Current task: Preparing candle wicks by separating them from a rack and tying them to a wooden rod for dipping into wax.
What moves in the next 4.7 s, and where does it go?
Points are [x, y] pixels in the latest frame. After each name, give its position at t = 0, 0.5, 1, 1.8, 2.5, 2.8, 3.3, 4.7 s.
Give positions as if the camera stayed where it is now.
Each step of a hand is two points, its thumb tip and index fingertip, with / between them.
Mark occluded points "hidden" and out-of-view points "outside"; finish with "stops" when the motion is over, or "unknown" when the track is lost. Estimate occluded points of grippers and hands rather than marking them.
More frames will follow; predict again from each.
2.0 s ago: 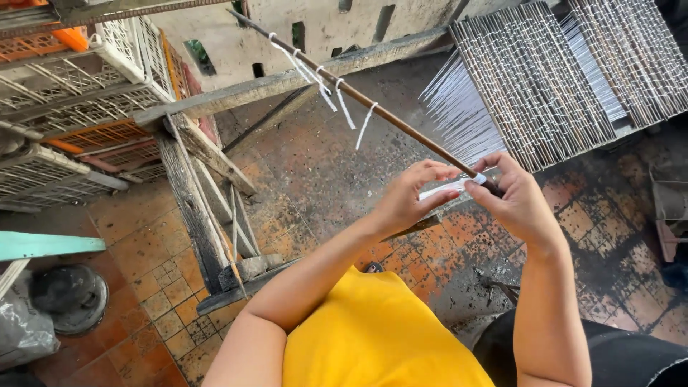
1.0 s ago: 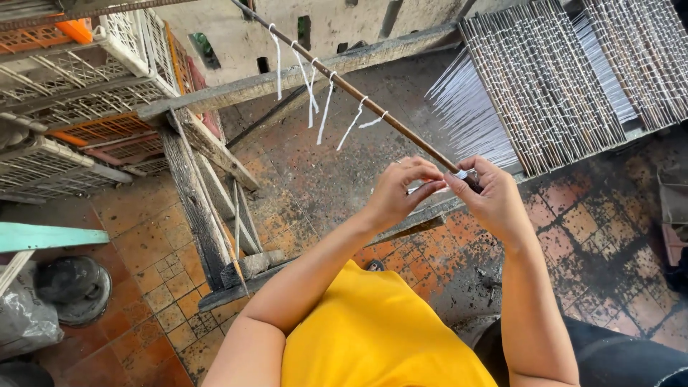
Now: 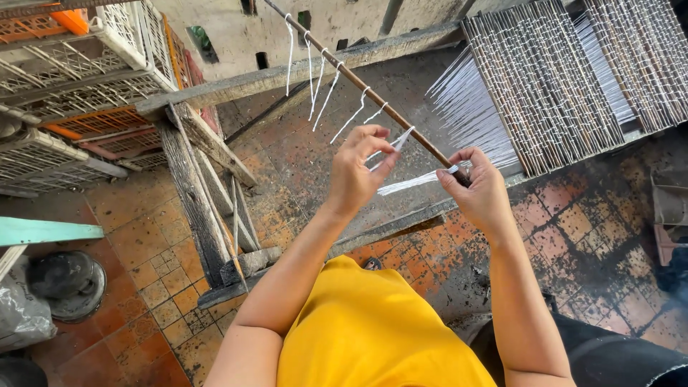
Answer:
wooden rod with white wicks: [362, 88] [342, 92] [324, 93] [336, 90] [337, 88] [333, 89] stops
left hand: [401, 154]/[394, 152] [392, 152]/[384, 151] [413, 147]/[417, 144] [424, 174]/[424, 166] [402, 156]/[406, 155] [392, 150]/[392, 147] [389, 150]/[393, 150] [392, 159]/[399, 151]
right hand: [440, 176]/[449, 167] [435, 175]/[445, 172] [434, 175]/[436, 177] [436, 164]/[440, 172] [438, 170]/[440, 174] [436, 169]/[438, 172] [432, 167]/[435, 171] [433, 162]/[434, 167]

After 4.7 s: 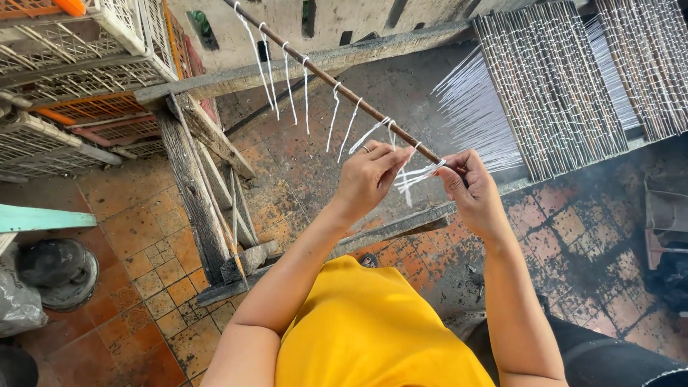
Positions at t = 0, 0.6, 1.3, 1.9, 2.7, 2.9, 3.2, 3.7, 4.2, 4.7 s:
wooden rod with white wicks: [341, 89] [329, 92] [331, 90] [345, 100] [356, 110] [358, 111] [355, 112] [350, 115] [349, 116] [344, 101]
left hand: [404, 164]/[412, 156] [375, 164]/[380, 161] [375, 137]/[376, 135] [338, 117]/[327, 111] [361, 139]/[366, 121] [352, 133]/[352, 109] [371, 151]/[372, 129] [337, 118]/[337, 103] [322, 109]/[323, 106] [331, 125]/[328, 121]
right hand: [446, 168]/[447, 173] [445, 171]/[444, 176] [453, 173]/[453, 178] [472, 183]/[469, 187] [475, 197]/[473, 195] [475, 197]/[474, 196] [473, 197]/[472, 196] [469, 198]/[467, 196] [468, 193]/[465, 197] [472, 192]/[469, 195]

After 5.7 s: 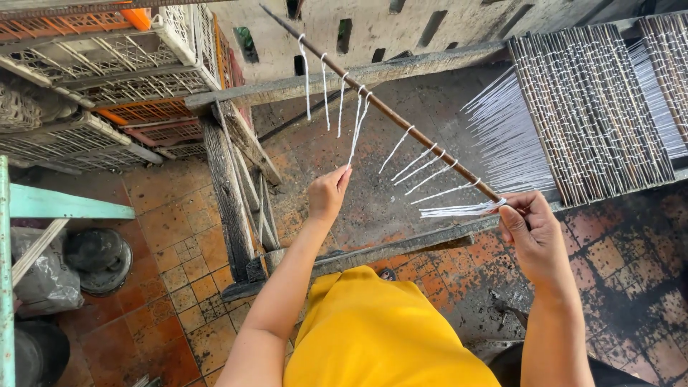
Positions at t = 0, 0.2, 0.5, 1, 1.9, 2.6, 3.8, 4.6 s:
wooden rod with white wicks: [392, 115] [391, 112] [384, 124] [369, 126] [367, 113] [370, 113] [359, 106] [362, 113]
left hand: [351, 172]/[348, 168] [365, 169]/[355, 161] [383, 136]/[383, 139] [404, 164]/[402, 161] [447, 307]/[450, 308] [413, 164]/[402, 154] [452, 196]/[448, 188] [442, 194]/[446, 188]
right hand: [507, 209]/[502, 212] [506, 211]/[502, 212] [497, 216]/[494, 218] [487, 214]/[486, 217] [481, 201]/[478, 204] [480, 195]/[478, 202] [475, 192]/[473, 197] [476, 200]/[475, 202]

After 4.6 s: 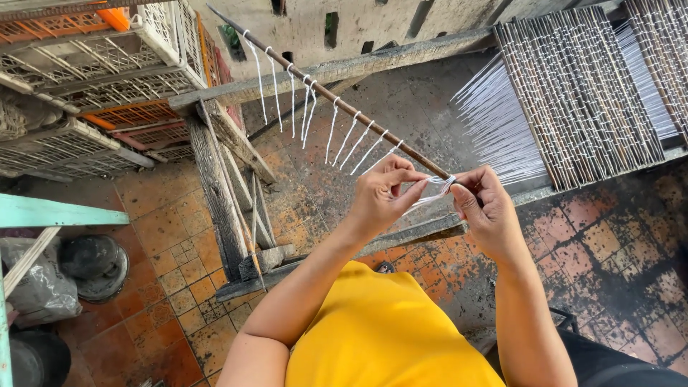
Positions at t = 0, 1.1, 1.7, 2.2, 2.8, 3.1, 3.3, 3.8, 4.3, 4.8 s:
wooden rod with white wicks: [342, 104] [345, 97] [344, 97] [354, 90] [334, 104] [347, 100] [337, 104] [337, 100] [345, 100] [347, 99]
left hand: [426, 183]/[429, 177] [425, 184]/[429, 183] [417, 176]/[416, 173] [435, 188]/[438, 177] [437, 195]/[433, 188] [426, 179]/[418, 176] [414, 168]/[410, 170] [434, 194]/[429, 174] [405, 165]/[405, 168] [432, 186]/[432, 181]
right hand: [460, 187]/[460, 190] [460, 186]/[459, 190] [457, 180]/[457, 184] [457, 180]/[455, 183] [449, 184]/[454, 185] [447, 185]/[454, 184] [444, 187]/[453, 186] [446, 182]/[455, 180] stops

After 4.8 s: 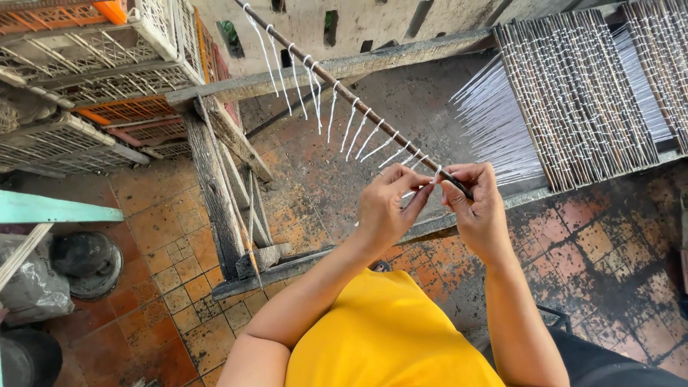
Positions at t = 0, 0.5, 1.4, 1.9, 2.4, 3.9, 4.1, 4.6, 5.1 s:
wooden rod with white wicks: [349, 97] [358, 93] [351, 99] [357, 96] [417, 89] [501, 110] [505, 112] [506, 104] [497, 105]
left hand: [434, 185]/[434, 180] [421, 181]/[422, 182] [440, 199]/[441, 201] [427, 181]/[433, 189] [457, 184]/[456, 188] [485, 91]/[491, 87] [485, 95]/[490, 92] [464, 75]/[464, 73] [469, 56]/[471, 58]
right hand: [450, 181]/[458, 179] [448, 184]/[459, 184] [451, 188]/[460, 186] [454, 194]/[465, 192] [504, 185]/[510, 186] [527, 181]/[535, 184] [529, 183]/[544, 179] [533, 166]/[545, 162] [521, 165]/[528, 163]

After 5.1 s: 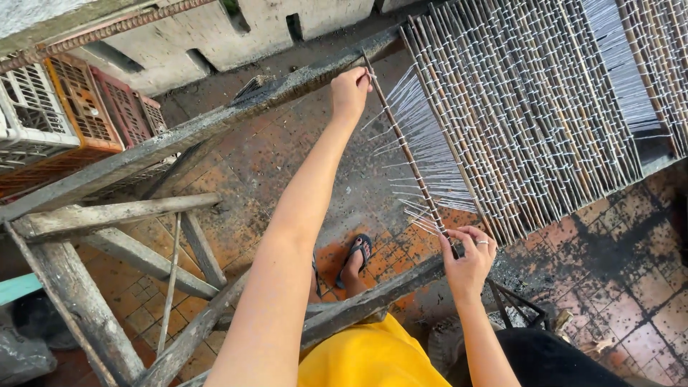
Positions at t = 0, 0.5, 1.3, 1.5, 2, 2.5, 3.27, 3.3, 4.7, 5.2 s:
wooden rod with white wicks: [407, 153] [409, 152] [414, 149] [413, 149] [415, 148] [415, 148] [414, 150] [415, 151] [420, 152] [421, 154]
left hand: [368, 79]/[373, 80] [378, 102]/[379, 100] [383, 104]/[384, 101] [381, 102]/[379, 95] [394, 123]/[394, 122] [392, 140]/[392, 131] [411, 173]/[408, 159] [413, 171]/[410, 160] [405, 141]/[406, 138] [422, 163]/[419, 167]
right hand: [441, 236]/[449, 233] [441, 235]/[449, 234] [445, 232]/[453, 232] [446, 231]/[454, 231] [446, 231]/[455, 231] [442, 233]/[457, 229] [461, 263]/[473, 264] [461, 264]/[473, 265] [469, 263]/[477, 265] [469, 262]/[477, 265]

